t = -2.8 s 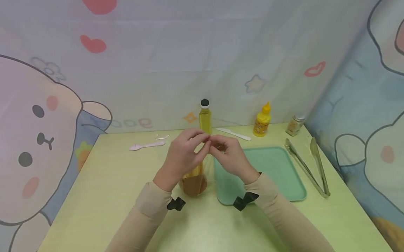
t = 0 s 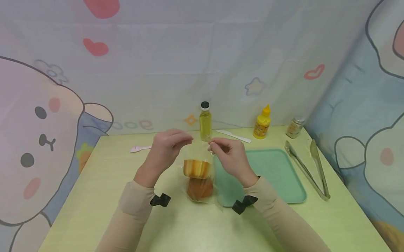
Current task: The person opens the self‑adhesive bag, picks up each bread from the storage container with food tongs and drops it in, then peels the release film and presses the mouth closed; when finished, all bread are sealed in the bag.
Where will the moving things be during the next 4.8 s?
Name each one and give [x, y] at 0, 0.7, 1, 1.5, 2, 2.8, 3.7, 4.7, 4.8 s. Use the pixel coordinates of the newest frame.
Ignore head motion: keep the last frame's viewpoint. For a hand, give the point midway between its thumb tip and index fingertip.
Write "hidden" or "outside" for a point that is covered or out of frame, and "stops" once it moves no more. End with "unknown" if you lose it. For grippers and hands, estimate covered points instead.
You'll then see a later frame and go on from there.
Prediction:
clear plastic bag with two breads: [198, 173] [199, 172] [199, 171] [200, 171] [200, 171] [199, 172] [199, 173] [189, 166] [188, 167]
thin clear release film strip: [197, 141] [184, 142] [180, 141] [165, 138] [153, 141] [129, 153] hidden [125, 174] [125, 174]
left hand: [191, 141] [178, 140] [173, 141] [153, 137] [137, 140] [115, 147] [150, 150] [171, 140] [171, 139]
right hand: [207, 143] [210, 142] [211, 141] [214, 141] [215, 141] [213, 143] [212, 145] [216, 139] [214, 140]

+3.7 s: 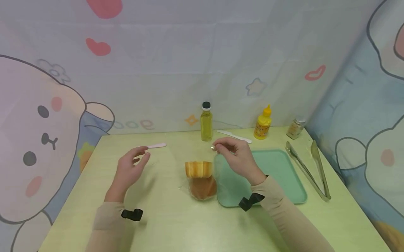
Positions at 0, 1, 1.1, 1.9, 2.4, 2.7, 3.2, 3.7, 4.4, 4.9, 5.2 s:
clear plastic bag with two breads: [200, 172] [190, 166] [189, 167] [194, 169] [197, 171] [197, 170] [194, 171] [196, 167] [195, 178] [192, 179] [186, 177]
left hand: [151, 150] [172, 139] [172, 139] [168, 141] [168, 146] [167, 146] [167, 146] [175, 148] [186, 150] [184, 153] [177, 151]
right hand: [213, 145] [217, 139] [215, 140] [220, 139] [224, 140] [226, 143] [228, 145] [224, 146] [198, 157] [195, 161] [204, 158]

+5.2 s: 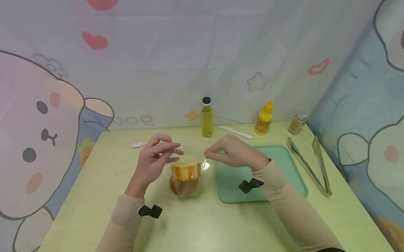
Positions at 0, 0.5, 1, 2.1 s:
left hand: [177, 147] [169, 142] [172, 144] [176, 145]
right hand: [204, 155] [213, 150] [210, 144] [206, 151]

